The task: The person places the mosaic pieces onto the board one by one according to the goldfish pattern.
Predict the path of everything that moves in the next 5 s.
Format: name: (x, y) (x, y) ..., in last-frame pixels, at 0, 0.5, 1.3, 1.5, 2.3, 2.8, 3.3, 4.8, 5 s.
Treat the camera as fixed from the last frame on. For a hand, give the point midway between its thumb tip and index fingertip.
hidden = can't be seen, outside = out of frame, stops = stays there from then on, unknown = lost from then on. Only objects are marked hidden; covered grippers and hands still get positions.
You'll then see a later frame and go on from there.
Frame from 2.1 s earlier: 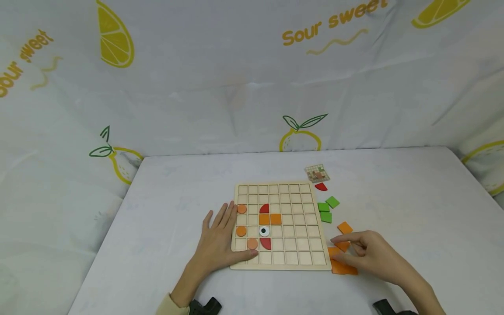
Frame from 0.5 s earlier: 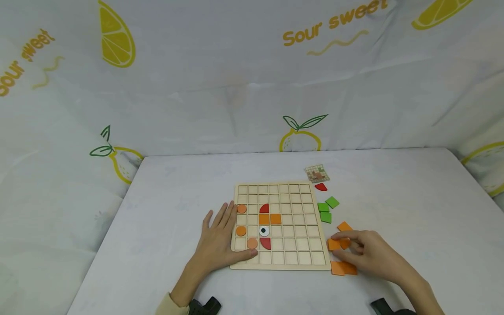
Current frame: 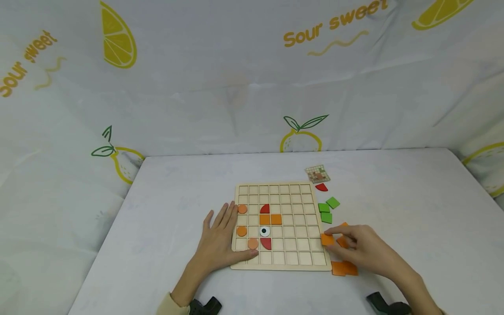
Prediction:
orange square tile: (327, 239) (315, 235) (289, 227) (282, 225) (276, 229) stops
right hand: (331, 245) (319, 240) (293, 233) (286, 229) (279, 233) (281, 234) (281, 235) (283, 234) (289, 236)

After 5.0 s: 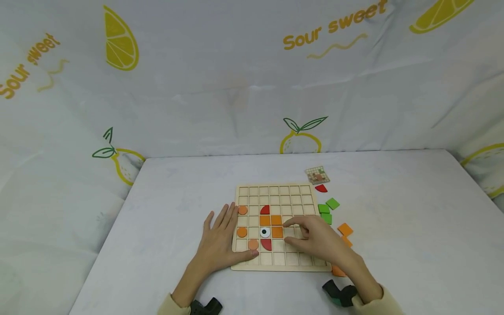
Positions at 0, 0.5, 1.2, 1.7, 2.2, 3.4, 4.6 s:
orange square tile: (338, 270) (338, 270) (338, 270) (338, 268) (338, 268) (315, 248) (280, 243)
right hand: (289, 236) (317, 246) (335, 265) (339, 274) (339, 273) (317, 254) (281, 248)

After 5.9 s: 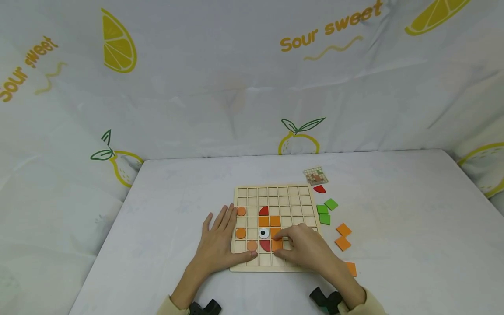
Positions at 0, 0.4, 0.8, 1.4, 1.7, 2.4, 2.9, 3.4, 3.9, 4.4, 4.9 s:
orange square tile: (343, 230) (343, 230) (343, 230) (343, 230) (343, 230) (343, 229) (341, 228) (341, 228) (339, 225) (322, 223) (295, 215)
right hand: (279, 249) (280, 250) (280, 250) (313, 230) (336, 224) (347, 230) (344, 232) (343, 233) (340, 231) (323, 226) (298, 219)

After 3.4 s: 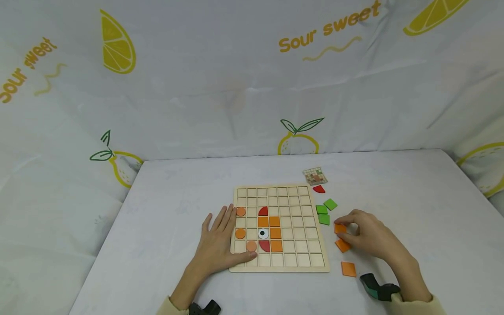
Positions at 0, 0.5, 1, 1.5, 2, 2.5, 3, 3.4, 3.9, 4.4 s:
orange square tile: (340, 228) (338, 225) (321, 223) (294, 215) (285, 216) (285, 220) stops
right hand: (342, 233) (339, 231) (322, 227) (297, 219) (287, 219) (288, 222) (289, 224) (289, 225) (289, 225) (294, 220)

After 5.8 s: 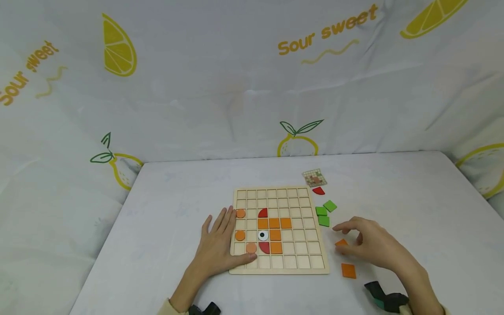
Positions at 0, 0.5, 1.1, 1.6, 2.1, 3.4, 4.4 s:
orange square tile: (342, 245) (343, 247) (340, 245) (340, 245) (339, 246) (311, 229) (288, 234)
right hand: (341, 243) (347, 249) (344, 250) (344, 250) (344, 252) (313, 234) (292, 237)

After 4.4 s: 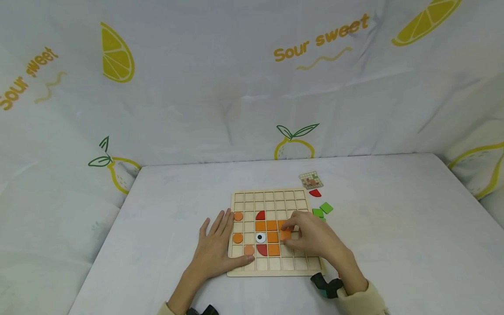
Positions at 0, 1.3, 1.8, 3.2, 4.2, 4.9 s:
orange square tile: (344, 271) (344, 271) (344, 271) (344, 271) (344, 270) (322, 250)
right hand: (289, 239) (288, 240) (289, 238) (340, 269) (346, 275) (323, 254)

